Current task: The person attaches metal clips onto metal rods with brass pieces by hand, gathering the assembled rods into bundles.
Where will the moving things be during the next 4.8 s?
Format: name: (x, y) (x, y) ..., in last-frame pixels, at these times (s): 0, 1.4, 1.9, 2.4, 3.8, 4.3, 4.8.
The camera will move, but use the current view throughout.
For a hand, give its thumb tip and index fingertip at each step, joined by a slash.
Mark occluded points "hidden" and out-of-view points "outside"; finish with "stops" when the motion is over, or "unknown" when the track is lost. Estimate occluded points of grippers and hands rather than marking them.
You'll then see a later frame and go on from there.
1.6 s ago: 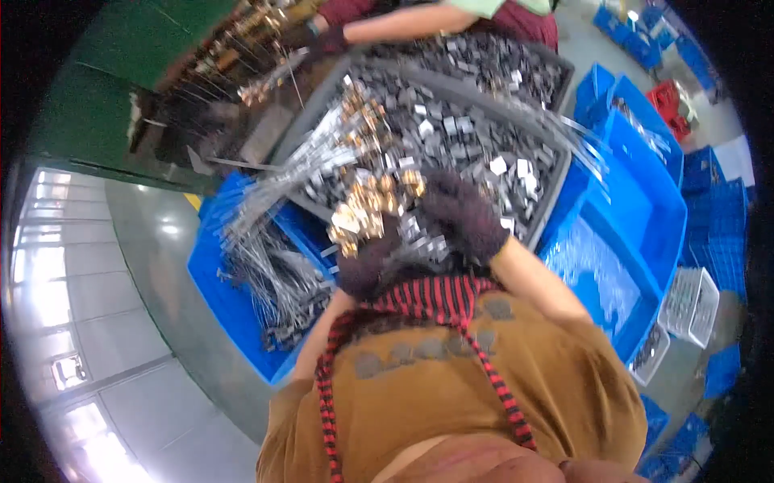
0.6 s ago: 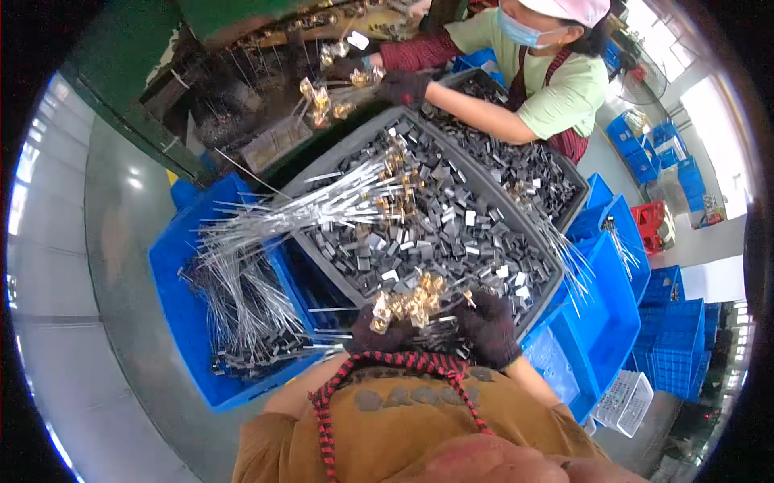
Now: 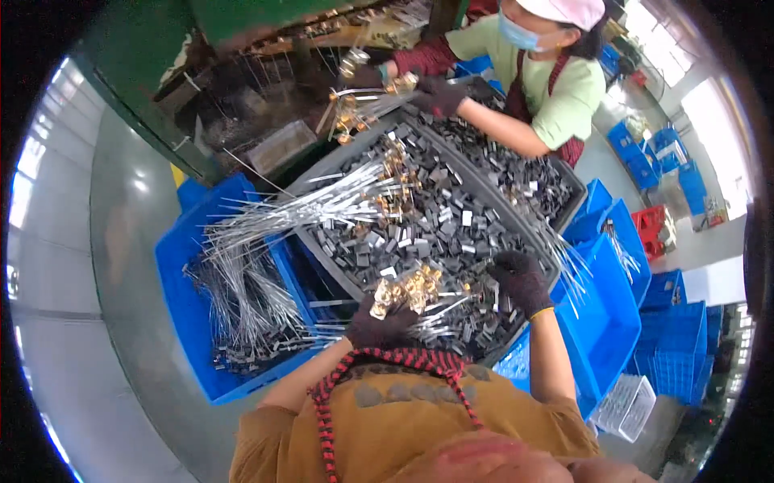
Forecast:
bundle of metal rods with brass heads: (403, 299) (406, 298) (386, 290) (377, 294) (401, 294) stops
right hand: (492, 273)/(495, 265) (474, 234)/(477, 229) (457, 298)/(451, 281) (455, 325)/(441, 287) (409, 367)/(399, 353) (425, 315)/(427, 296) (439, 323)/(440, 292)

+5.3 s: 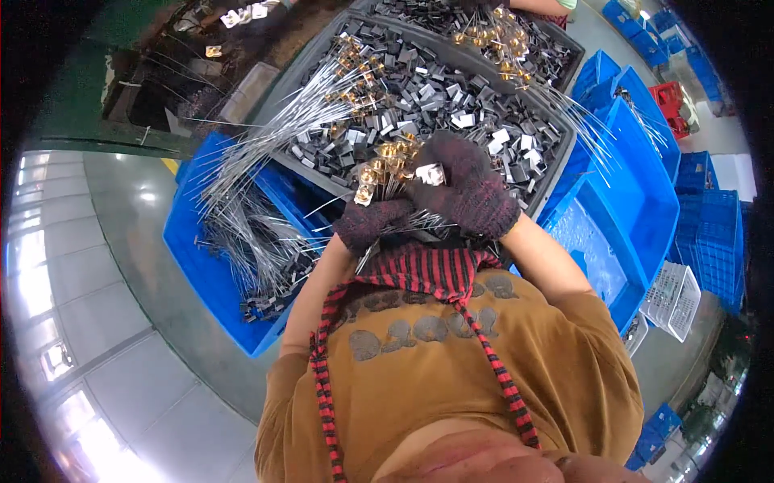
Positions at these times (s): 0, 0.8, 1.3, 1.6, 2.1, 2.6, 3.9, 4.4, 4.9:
bundle of metal rods with brass heads: (387, 179) (377, 172) (367, 173) (363, 174) (364, 174) (370, 183) (179, 233) (177, 188) (349, 173)
left hand: (406, 206)/(405, 173) (392, 183)/(389, 168) (394, 183)/(397, 177) (390, 195)/(384, 172) (387, 191)/(371, 164) (396, 195)/(385, 174) (204, 230)/(207, 209) (197, 209)/(199, 198) (369, 197)/(370, 170)
right hand: (417, 189)/(420, 160) (426, 104)/(421, 92) (457, 139)/(452, 137) (434, 181)/(419, 168) (408, 170)/(406, 151) (439, 187)/(440, 182) (413, 241)/(406, 215) (430, 232)/(420, 224) (424, 142)/(412, 123)

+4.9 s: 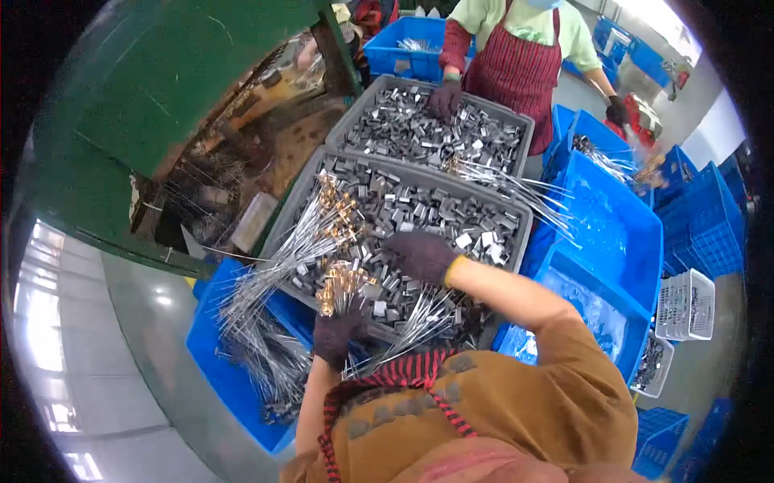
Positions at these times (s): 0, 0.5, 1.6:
bundle of metal rods with brass heads: (341, 295) (327, 291) (329, 313)
left hand: (359, 313)/(358, 290) (345, 307)/(338, 290) (351, 326)/(338, 305)
right hand: (398, 260)/(388, 245) (399, 230)/(400, 223) (374, 321)/(371, 299)

